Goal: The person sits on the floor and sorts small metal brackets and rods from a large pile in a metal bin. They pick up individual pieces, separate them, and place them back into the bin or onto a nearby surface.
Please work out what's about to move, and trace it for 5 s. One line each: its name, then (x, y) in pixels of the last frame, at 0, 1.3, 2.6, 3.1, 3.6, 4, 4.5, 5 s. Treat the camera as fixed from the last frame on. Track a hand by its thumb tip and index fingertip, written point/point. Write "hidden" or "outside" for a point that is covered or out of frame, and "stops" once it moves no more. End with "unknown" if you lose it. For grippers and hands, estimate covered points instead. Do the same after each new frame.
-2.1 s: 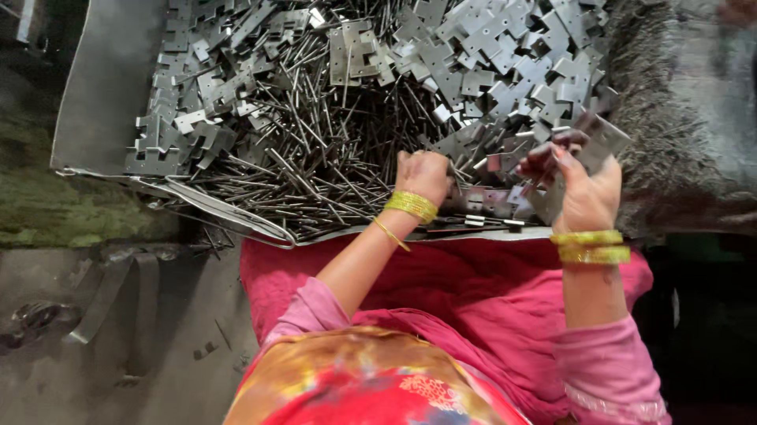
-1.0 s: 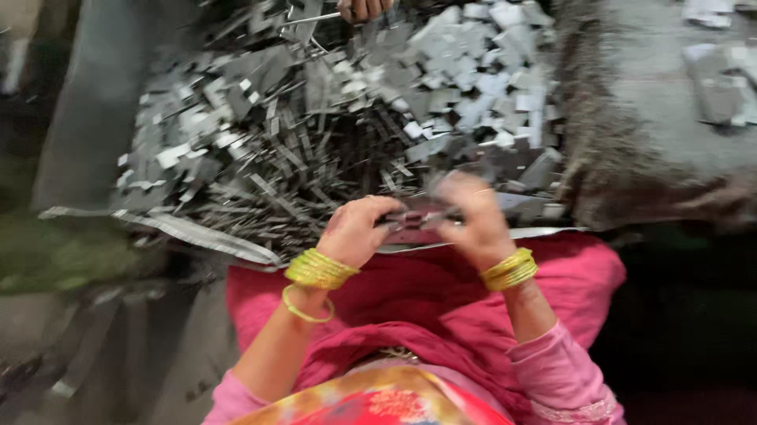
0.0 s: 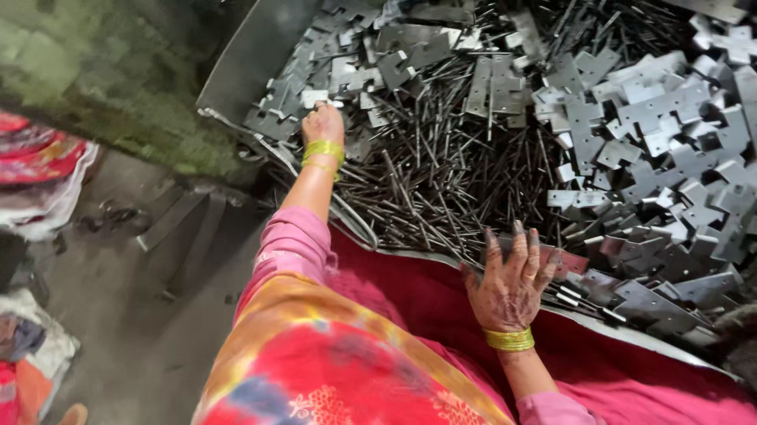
steel hinge leaf with pin: hidden (564, 186) (559, 251) (595, 240) outside hidden hidden hidden
notched steel hinge leaf: hidden (473, 208) (519, 212) (562, 259) outside hidden hidden hidden
notched steel hinge leaf: hidden (512, 216) (512, 216) (512, 216) (449, 183) (481, 182) (427, 201) (539, 220)
steel hinge leaf with pin: hidden hidden hidden hidden hidden hidden (500, 171) (564, 196)
left hand: (333, 114)/(328, 111) (483, 210)/(492, 199) (498, 217)/(499, 196) (541, 256)/(545, 244) (415, 177)/(395, 149) (445, 172)/(447, 159) (419, 178)/(422, 171) (496, 195)/(491, 188)
right hand: (463, 261)/(489, 229) (551, 180)/(553, 183) (575, 229)/(564, 220) (590, 235)/(599, 216) outside (660, 217)/(742, 182) (503, 195)/(500, 190) (585, 208)/(590, 214)

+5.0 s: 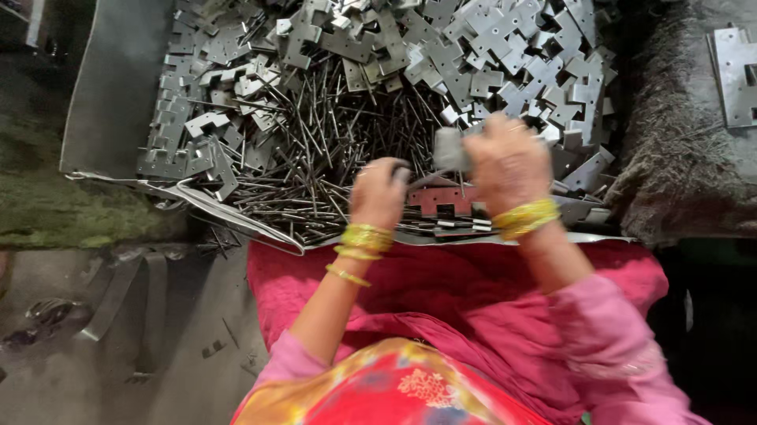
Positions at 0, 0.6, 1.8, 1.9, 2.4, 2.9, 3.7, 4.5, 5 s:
notched steel hinge leaf: (405, 177) (318, 175) (454, 218) (479, 217) (467, 199) hidden hidden hidden hidden
steel hinge leaf with pin: (452, 150) (474, 157) (471, 175) (483, 172) (434, 202) hidden hidden hidden hidden
long metal tongs: hidden hidden hidden hidden hidden hidden (201, 185) (196, 57) (267, 120)
left hand: (400, 169)/(395, 165) (292, 162)/(288, 158) (443, 172)/(435, 145) (446, 178)/(432, 150) (410, 214)/(403, 196) (412, 200)/(404, 178) (238, 209)/(247, 208) (237, 206)/(201, 216) (251, 206)/(207, 209)
right hand: (472, 155)/(478, 159) (470, 158)/(476, 156) (483, 167)/(447, 160) (476, 163)/(453, 154) (455, 212)/(450, 192) (688, 86)/(752, 78) (305, 271)/(288, 219) (235, 70)/(235, 52) (297, 112)/(294, 93)

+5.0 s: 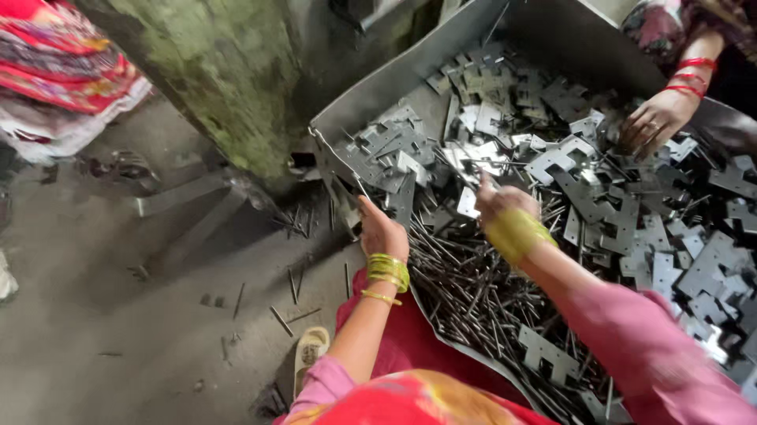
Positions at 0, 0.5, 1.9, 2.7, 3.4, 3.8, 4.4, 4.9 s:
long metal tongs: (461, 170) (478, 153) (384, 136) (568, 251) (349, 174) hidden hidden hidden
left hand: (385, 214)/(356, 189) (380, 207)/(351, 183) (363, 185)/(341, 176) (495, 197)/(489, 180) (311, 215)/(307, 210) (508, 230)/(505, 214) (581, 276)/(584, 267) (535, 294)/(540, 286)
right hand: (492, 186)/(500, 171) (513, 206)/(507, 171) (390, 147)/(403, 148) (608, 322)/(598, 270) (366, 221)/(371, 184) (524, 387)/(530, 363) (600, 388)/(642, 371) outside/(702, 412)

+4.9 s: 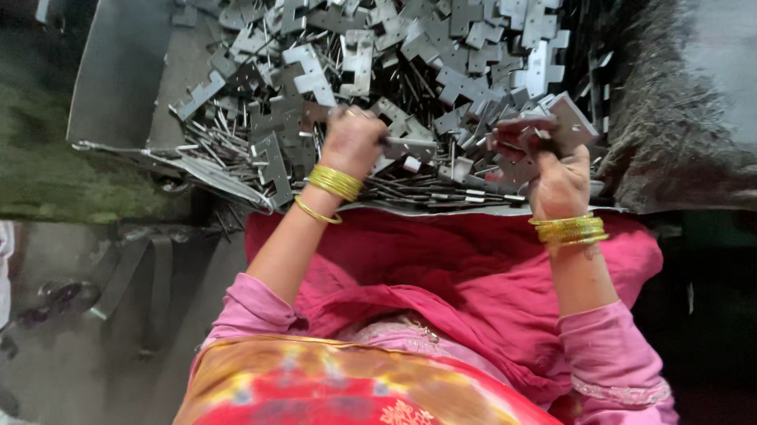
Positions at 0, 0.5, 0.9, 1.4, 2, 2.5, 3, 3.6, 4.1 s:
steel hinge leaf with pin: (551, 136) (412, 168) (547, 110) (564, 223) (484, 199) (479, 204) hidden hidden hidden
notched steel hinge leaf: hidden hidden (410, 170) (453, 158) (460, 225) (459, 204) hidden hidden hidden
steel hinge leaf with pin: hidden hidden hidden hidden hidden hidden hidden (482, 133) (404, 172)
left hand: (383, 147)/(381, 138) (306, 155)/(305, 145) (406, 172)/(408, 165) (442, 164)/(448, 152) (445, 211)/(439, 199) (449, 178)/(451, 167) (404, 138)/(397, 124) (415, 167)/(412, 158) (316, 143)/(317, 138)
right hand: (523, 142)/(517, 128) (398, 197)/(401, 195) (535, 101)/(523, 114) (578, 205)/(565, 197) (479, 193)/(465, 180) (502, 219)/(502, 213) (647, 47)/(729, 39) (473, 120)/(459, 111) (400, 189)/(404, 190)

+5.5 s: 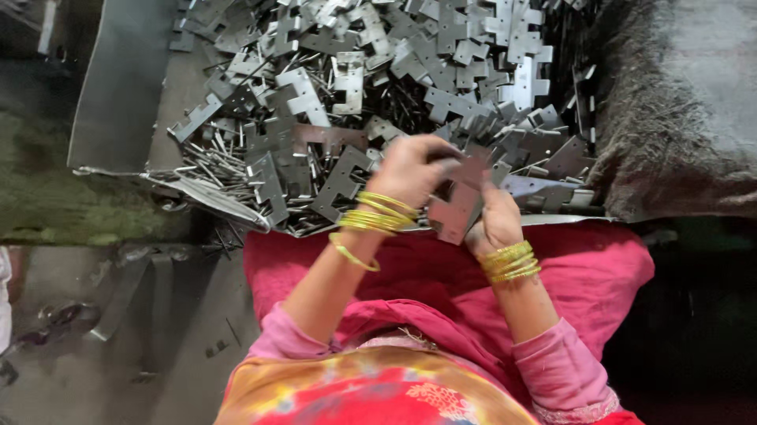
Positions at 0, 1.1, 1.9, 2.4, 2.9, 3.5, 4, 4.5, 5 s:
notched steel hinge leaf: hidden (409, 142) (405, 139) (423, 107) (451, 210) (714, 103) hidden hidden hidden
steel hinge leaf with pin: hidden hidden (482, 125) (492, 191) (463, 183) (724, 88) hidden hidden hidden
notched steel hinge leaf: hidden hidden hidden hidden (400, 142) (379, 148) (472, 170) hidden hidden
steel hinge leaf with pin: hidden hidden hidden hidden hidden hidden hidden (425, 140) (494, 126)
left hand: (454, 164)/(457, 154) (409, 170)/(399, 146) (411, 144)/(409, 143) (413, 114)/(412, 106) (443, 204)/(434, 194) (367, 149)/(366, 152) (444, 159)/(443, 157) (370, 145)/(369, 147) (446, 134)/(420, 129)
right hand: (494, 174)/(471, 165) (653, 74)/(650, 62) (478, 138)/(475, 141) (486, 169)/(479, 161) (454, 178)/(447, 170) (718, 115)/outside (471, 155)/(457, 147) (434, 144)/(434, 148) (490, 112)/(490, 120)

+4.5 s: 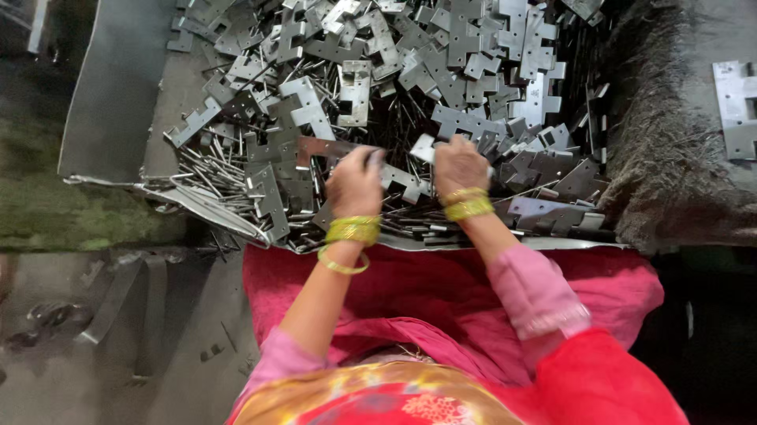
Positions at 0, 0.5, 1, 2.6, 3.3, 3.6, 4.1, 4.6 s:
steel hinge leaf with pin: (433, 149) (507, 140) (440, 144) (604, 137) hidden hidden hidden hidden
steel hinge leaf with pin: hidden hidden hidden hidden hidden (414, 127) (589, 115) (502, 217)
notched steel hinge leaf: hidden hidden hidden (396, 175) (396, 175) (396, 175) (396, 175) (419, 168)
left hand: (379, 154)/(376, 155) (455, 143)/(428, 136) (371, 114)/(360, 114) (367, 190)/(344, 159) (412, 159)/(398, 150) (361, 189)/(351, 181) (458, 154)/(452, 147) (406, 174)/(398, 147)
right hand: (442, 153)/(443, 157) (504, 125)/(503, 133) (448, 148)/(451, 151) (613, 173)/(616, 159) (514, 144)/(495, 141) (428, 143)/(422, 141) (607, 92)/(593, 81) (503, 190)/(497, 185)

